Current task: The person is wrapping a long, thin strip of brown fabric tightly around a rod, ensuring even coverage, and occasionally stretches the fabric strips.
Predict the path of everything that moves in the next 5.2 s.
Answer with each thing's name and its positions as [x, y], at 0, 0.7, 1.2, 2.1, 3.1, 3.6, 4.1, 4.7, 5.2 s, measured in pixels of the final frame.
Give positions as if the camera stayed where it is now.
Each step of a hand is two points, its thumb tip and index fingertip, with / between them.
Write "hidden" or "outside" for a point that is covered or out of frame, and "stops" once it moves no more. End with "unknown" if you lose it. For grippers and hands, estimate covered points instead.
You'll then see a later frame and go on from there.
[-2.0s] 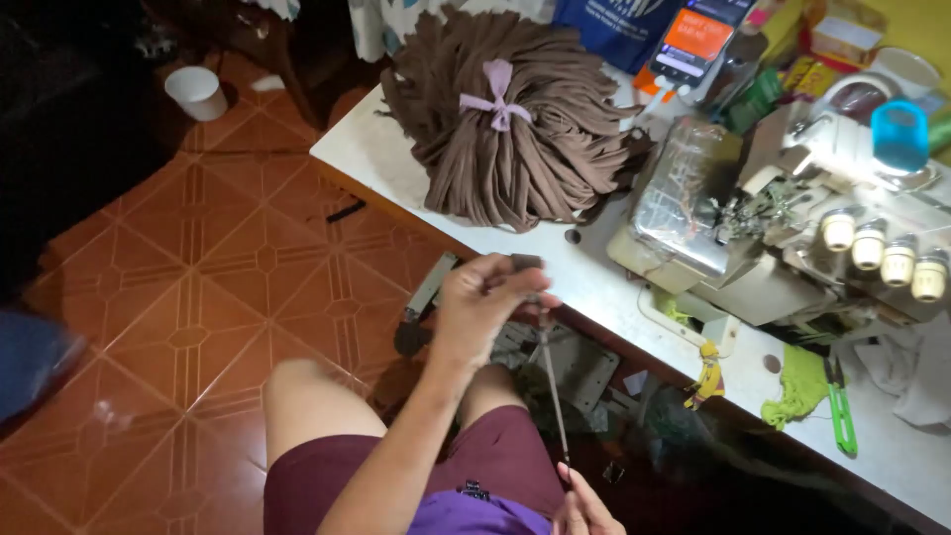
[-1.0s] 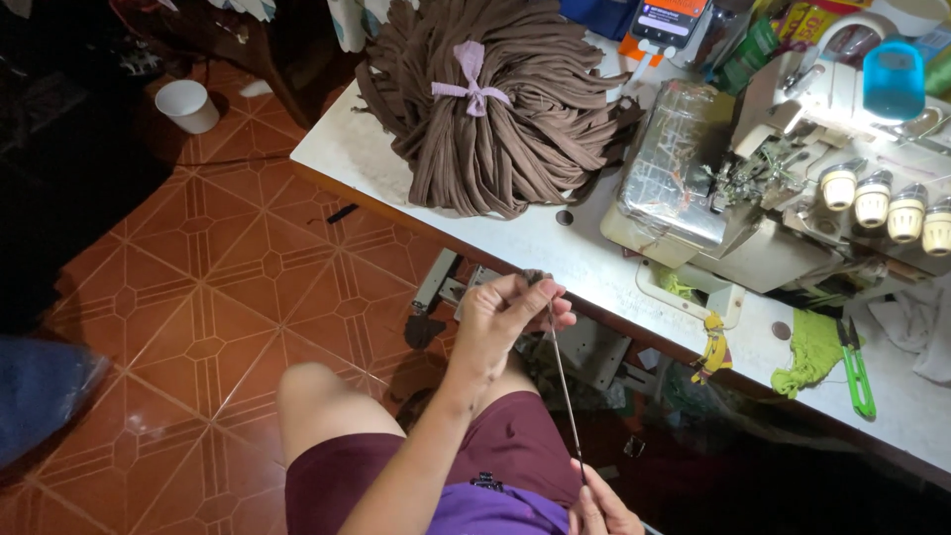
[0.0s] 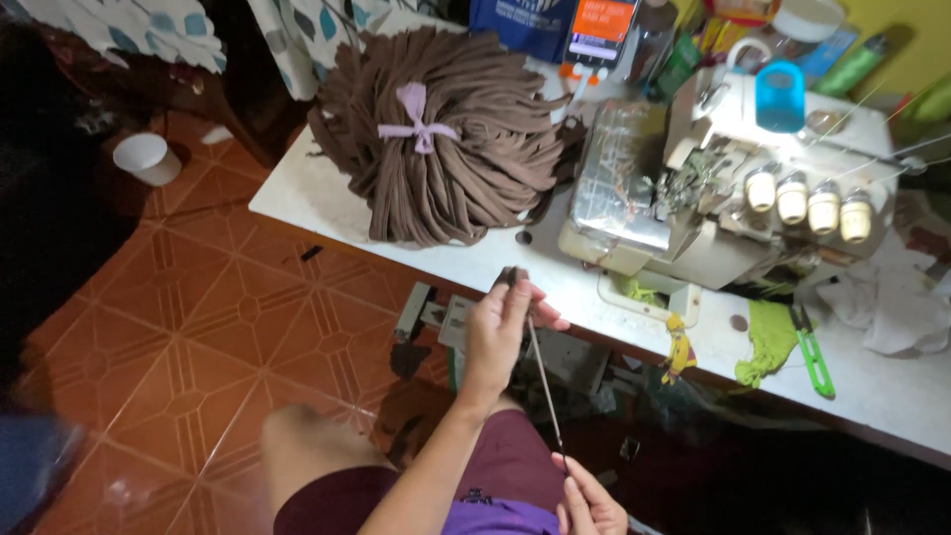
thin metal rod: [544, 380] [586, 372] [595, 398] [595, 406] [584, 405] [565, 400] [565, 405] [562, 399] [544, 396]
brown fabric strip: [510, 278] [563, 254] [572, 292] [526, 306] [539, 288] [526, 326] [519, 337] [503, 300] [512, 337]
left hand: [528, 283]/[546, 300] [574, 245]/[602, 259] [593, 297]/[606, 322] [548, 293]/[574, 321] [573, 315]/[592, 351] [534, 262]/[553, 262] [478, 279]/[528, 286] [510, 266]/[535, 276] [558, 354]/[574, 371]
right hand: [567, 481]/[564, 454] [602, 482]/[602, 453] [606, 500]/[603, 471] [625, 512]/[618, 478] [607, 501]/[603, 469] [610, 507]/[600, 477] [626, 508]/[615, 480] [609, 498]/[596, 467] [586, 498]/[577, 471]

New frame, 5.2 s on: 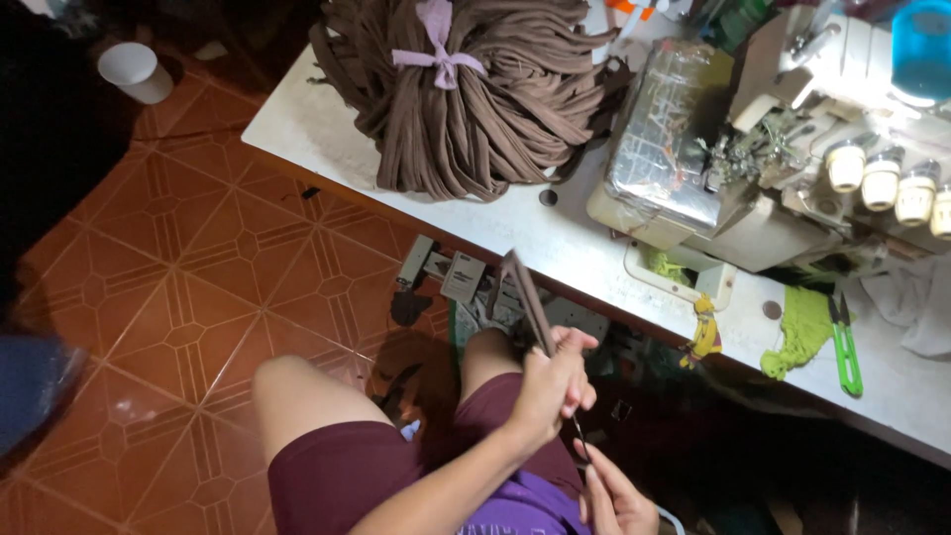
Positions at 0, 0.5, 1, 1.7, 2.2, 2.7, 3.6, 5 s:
thin metal rod: [553, 364] [551, 370] [561, 328] [566, 328] [573, 315] [548, 332] [551, 336] [549, 269]
brown fabric strip: [528, 305] [513, 310] [544, 285] [554, 291] [571, 302] [540, 322] [543, 318] [537, 354]
left hand: [577, 328]/[592, 346] [475, 197]/[514, 197] [596, 352]/[611, 373] [605, 337]/[613, 333] [607, 324]/[613, 321] [509, 232]/[525, 225] [507, 233]/[534, 231] [539, 364]/[538, 343]
right hand: [588, 470]/[581, 443] [618, 500]/[595, 455] [586, 433]/[578, 410] [591, 445]/[578, 447] [599, 432]/[584, 434] [585, 445]/[575, 444] [585, 452]/[572, 442] [529, 380]/[524, 369]

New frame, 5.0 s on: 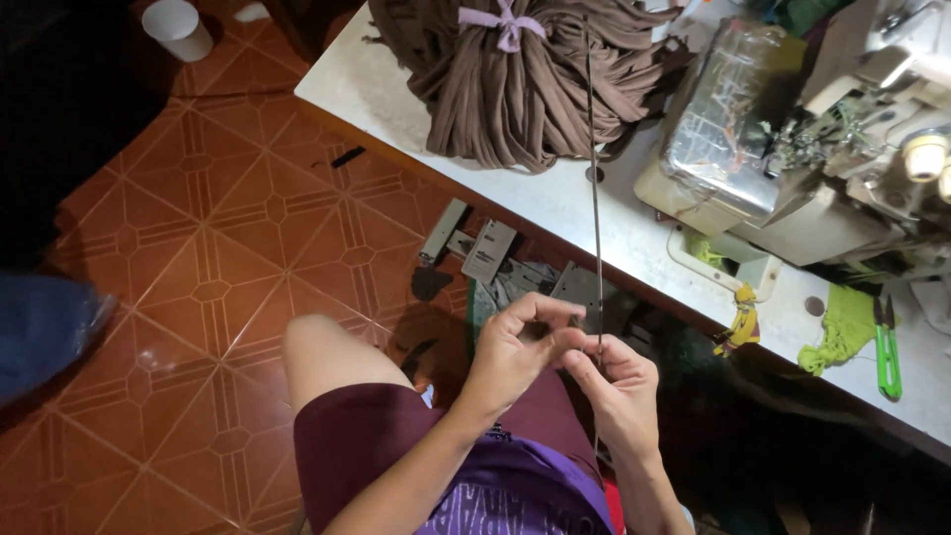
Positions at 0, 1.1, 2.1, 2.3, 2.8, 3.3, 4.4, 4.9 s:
thin metal rod: [597, 245] [477, 363] [497, 303] [489, 331] [599, 299] [557, 291] [524, 340] [578, 285]
brown fabric strip: [580, 327] [464, 360] [489, 388] [495, 387] [465, 402] hidden [444, 445] [453, 435]
left hand: [584, 335]/[583, 315] [428, 293]/[442, 314] [404, 389]/[414, 359] [485, 392]/[495, 381] [350, 401]/[350, 417] [381, 431]/[408, 438] [297, 492]/[304, 491] [316, 495]/[316, 507]
right hand: [567, 353]/[562, 343] [506, 394]/[510, 433] [525, 411]/[535, 406] [497, 401]/[501, 396] [593, 412]/[604, 407] [548, 412]/[541, 374] [588, 410]/[600, 421] [597, 379]/[611, 386]

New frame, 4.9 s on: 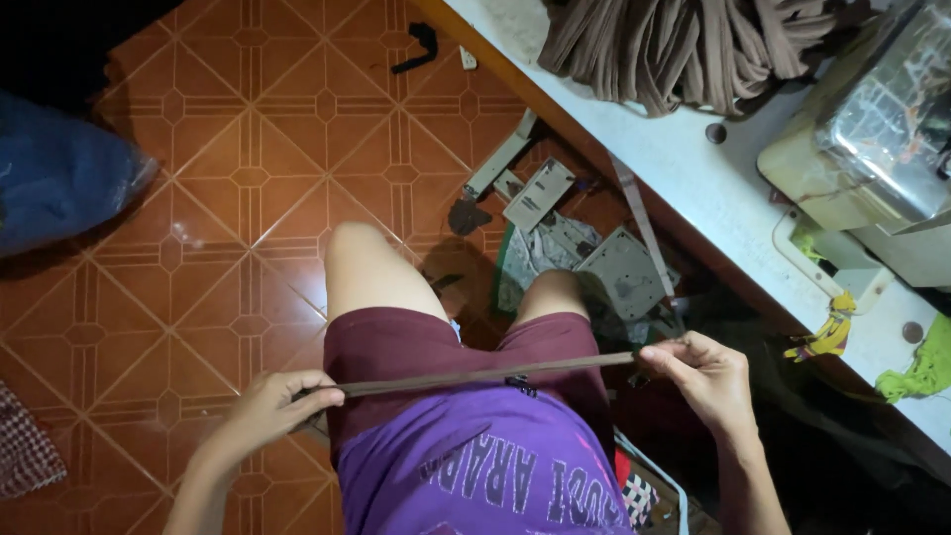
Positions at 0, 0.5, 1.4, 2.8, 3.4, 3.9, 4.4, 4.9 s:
thin metal rod: [651, 253] [616, 277] outside outside [533, 268] [537, 268] [538, 279] [523, 283]
brown fabric strip: [487, 373] [467, 361] hidden hidden [434, 349] stops
brown fabric strip: hidden hidden hidden [232, 290] [423, 131] [442, 141] [463, 145] [473, 174]
left hand: [341, 398]/[339, 408] [306, 432]/[307, 429] [606, 44]/[575, 51] [287, 282]/[288, 251] [433, 141]/[413, 60] [464, 150]/[461, 140] [476, 163]/[478, 141] [469, 161]/[482, 168]
right hand: [645, 352]/[658, 363] [649, 322]/[646, 314] [672, 134]/[656, 140] [598, 96]/[578, 121] [583, 412]/[581, 356] [590, 407]/[584, 355] [581, 412]/[580, 352] [580, 404]/[571, 360]

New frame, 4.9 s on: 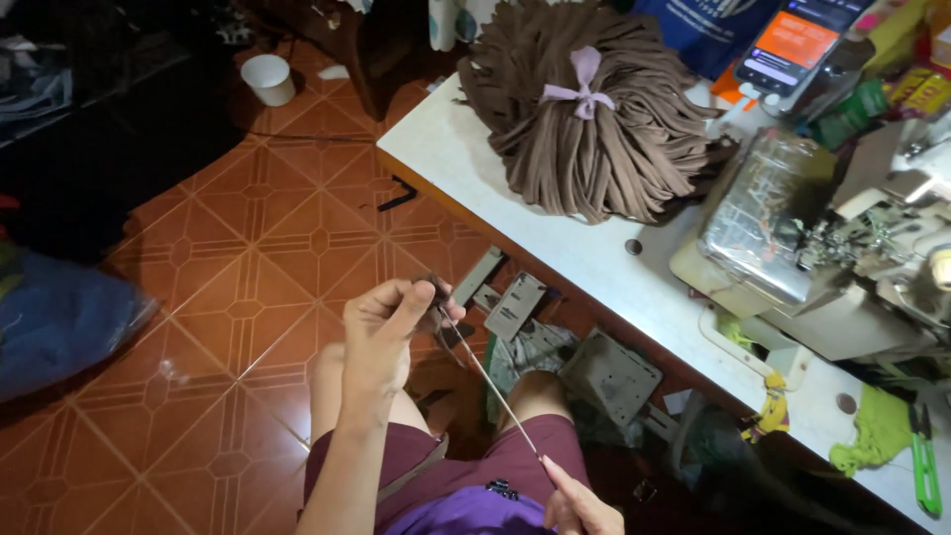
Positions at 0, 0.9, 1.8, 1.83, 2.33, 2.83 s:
brown fabric strip: [435, 297] [424, 297] [459, 282] [459, 278] [463, 285] [473, 295]
left hand: [431, 288]/[443, 293] [421, 289]/[444, 293] [472, 275]/[492, 256] [473, 270]/[488, 235] [444, 261]/[480, 266] [461, 280]/[489, 305]
right hand: [558, 504]/[545, 459] [550, 505]/[542, 458] [552, 506]/[547, 456] [552, 505]/[547, 456] [550, 490]/[542, 443] [544, 489]/[535, 449]

